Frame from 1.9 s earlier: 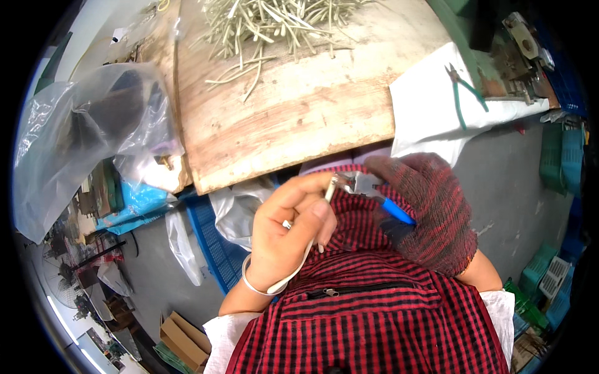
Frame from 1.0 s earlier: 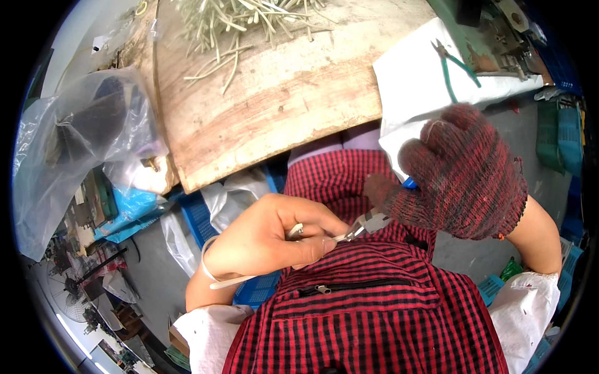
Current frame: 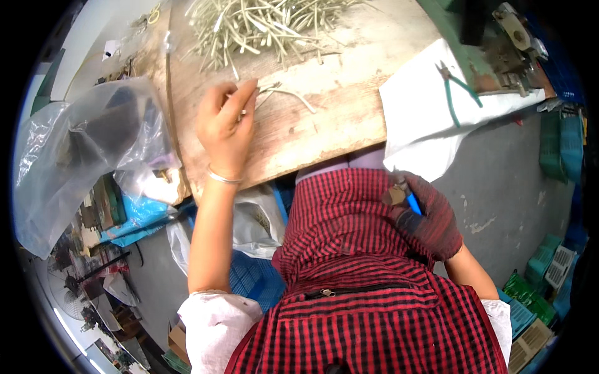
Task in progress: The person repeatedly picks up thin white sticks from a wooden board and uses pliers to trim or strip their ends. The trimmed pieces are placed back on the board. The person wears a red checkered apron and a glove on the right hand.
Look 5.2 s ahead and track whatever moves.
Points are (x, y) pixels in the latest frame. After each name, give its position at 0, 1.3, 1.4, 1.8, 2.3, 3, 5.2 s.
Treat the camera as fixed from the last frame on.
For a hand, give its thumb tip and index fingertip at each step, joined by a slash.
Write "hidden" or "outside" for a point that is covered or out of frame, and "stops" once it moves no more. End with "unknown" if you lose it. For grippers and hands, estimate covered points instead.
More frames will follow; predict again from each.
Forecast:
blue-handled pliers: (408, 196) (406, 118) (409, 141) (347, 223) (354, 225) (379, 210) (386, 214)
bunch of thin white sticks: (234, 114) (327, 259) (319, 249) (319, 275) (322, 276) (325, 261) (320, 264)
thin white stick: (245, 101) (347, 255) (336, 250) (335, 263) (340, 264) (337, 256) (328, 267)
left hand: (251, 95)/(252, 86) (361, 232)/(370, 212) (362, 230)/(371, 211) (364, 233)/(373, 223) (362, 240)/(366, 232) (360, 229)/(373, 212) (358, 237)/(370, 203)
right hand: (397, 209)/(395, 177) (373, 160)/(377, 129) (377, 171)/(380, 133) (352, 214)/(346, 179) (354, 228)/(342, 197) (364, 218)/(361, 180) (403, 217)/(387, 188)

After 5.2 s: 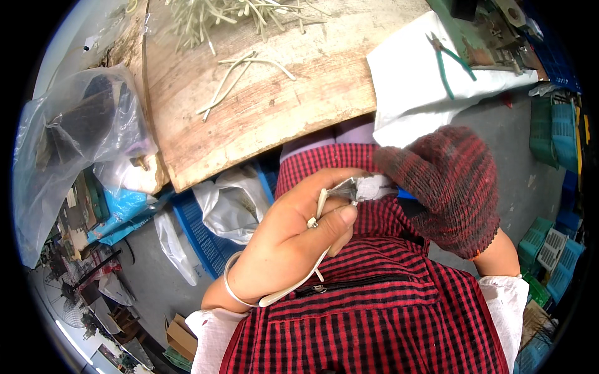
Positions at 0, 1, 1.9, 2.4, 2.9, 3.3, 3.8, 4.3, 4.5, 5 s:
blue-handled pliers: (382, 189) (384, 191) (390, 217) (438, 169) (415, 179) (380, 162) (365, 174) (383, 203) (385, 210) (392, 220)
bunch of thin white sticks: (311, 248) (286, 234) (287, 249) (262, 215) (189, 118) (186, 148) (275, 226) (262, 233) (270, 240) (274, 242)
thin white stick: (320, 251) (294, 241) (282, 264) hidden hidden hidden hidden hidden hidden hidden
thin white stick: (223, 81) (223, 81) (223, 81) (223, 81) (220, 79) (194, 124) (295, 238) (270, 254) (276, 259) (285, 261)
left hand: (353, 215)/(364, 176) (324, 211)/(334, 178) (329, 256)/(354, 231) (284, 184)/(289, 168) (207, 93)/(208, 84) (194, 94)/(189, 84) (318, 198)/(322, 155) (317, 241)/(332, 211) (318, 258)/(337, 226) (324, 256)/(341, 231)
right hand: (400, 193)/(382, 159) (402, 198)/(380, 156) (416, 194)/(395, 185) (426, 175)/(423, 137) (401, 190)/(402, 150) (376, 184)/(360, 152) (377, 175)/(359, 129) (409, 190)/(383, 171) (401, 189)/(381, 182) (403, 200)/(389, 188)

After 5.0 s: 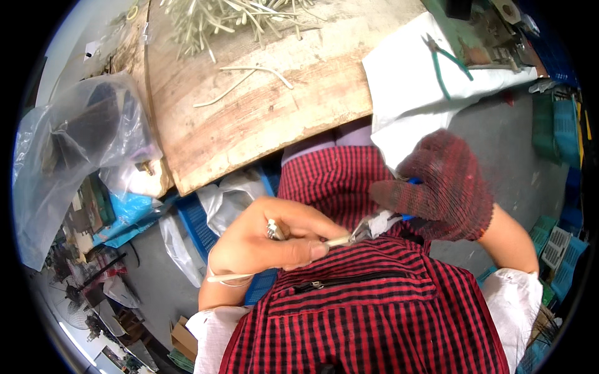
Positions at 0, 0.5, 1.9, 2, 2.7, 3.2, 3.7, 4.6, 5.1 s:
blue-handled pliers: (387, 220) (400, 174) (380, 212) (378, 217) (417, 164) (386, 175) (375, 177) (376, 210) (383, 215)
bunch of thin white sticks: (271, 241) (188, 96) (277, 236) (283, 237) (228, 114) (198, 75) (212, 86) (270, 232) (278, 236)
thin white stick: (261, 68) (250, 72) (280, 254) (281, 258) hidden hidden hidden hidden hidden
thin white stick: (230, 89) (230, 89) (230, 89) (230, 89) (230, 89) (217, 76) (222, 87) (274, 251) (287, 255)
left hand: (319, 255)/(336, 231) (222, 78)/(228, 66) (322, 248)/(335, 226) (323, 251)/(337, 231) (266, 99)/(250, 90) (228, 71)/(214, 67) (233, 77)/(228, 67) (320, 241)/(331, 218) (326, 251)/(339, 228)
right hand: (398, 201)/(383, 189) (392, 182)/(388, 141) (398, 193)/(371, 185) (392, 190)/(370, 187) (403, 181)/(404, 139) (378, 192)/(374, 158) (369, 197)/(356, 170) (400, 198)/(368, 175) (407, 195)/(384, 184)

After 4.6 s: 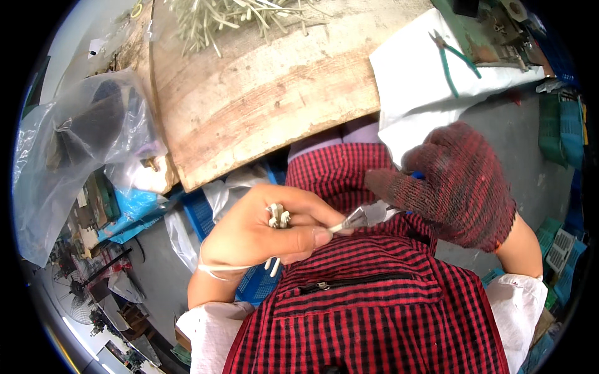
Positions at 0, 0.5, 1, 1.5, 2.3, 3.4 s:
blue-handled pliers: (384, 209) (390, 215) (390, 205) (410, 158) (405, 166) (434, 304)
bunch of thin white sticks: (275, 231) (284, 235) (290, 228) outside (309, 26) (342, 340)
thin white stick: (279, 251) (292, 255) (297, 247) hidden hidden hidden
thin white stick: hidden hidden hidden hidden (336, 18) (349, 342)
left hand: (326, 240)/(337, 217) (332, 251)/(345, 227) (343, 230)/(352, 215) outside (343, 22)/(338, 11) (385, 328)/(403, 297)
right hand: (407, 198)/(376, 174) (414, 195)/(392, 184) (409, 196)/(388, 179) (397, 169)/(399, 147) (399, 182)/(394, 163) (441, 301)/(447, 293)

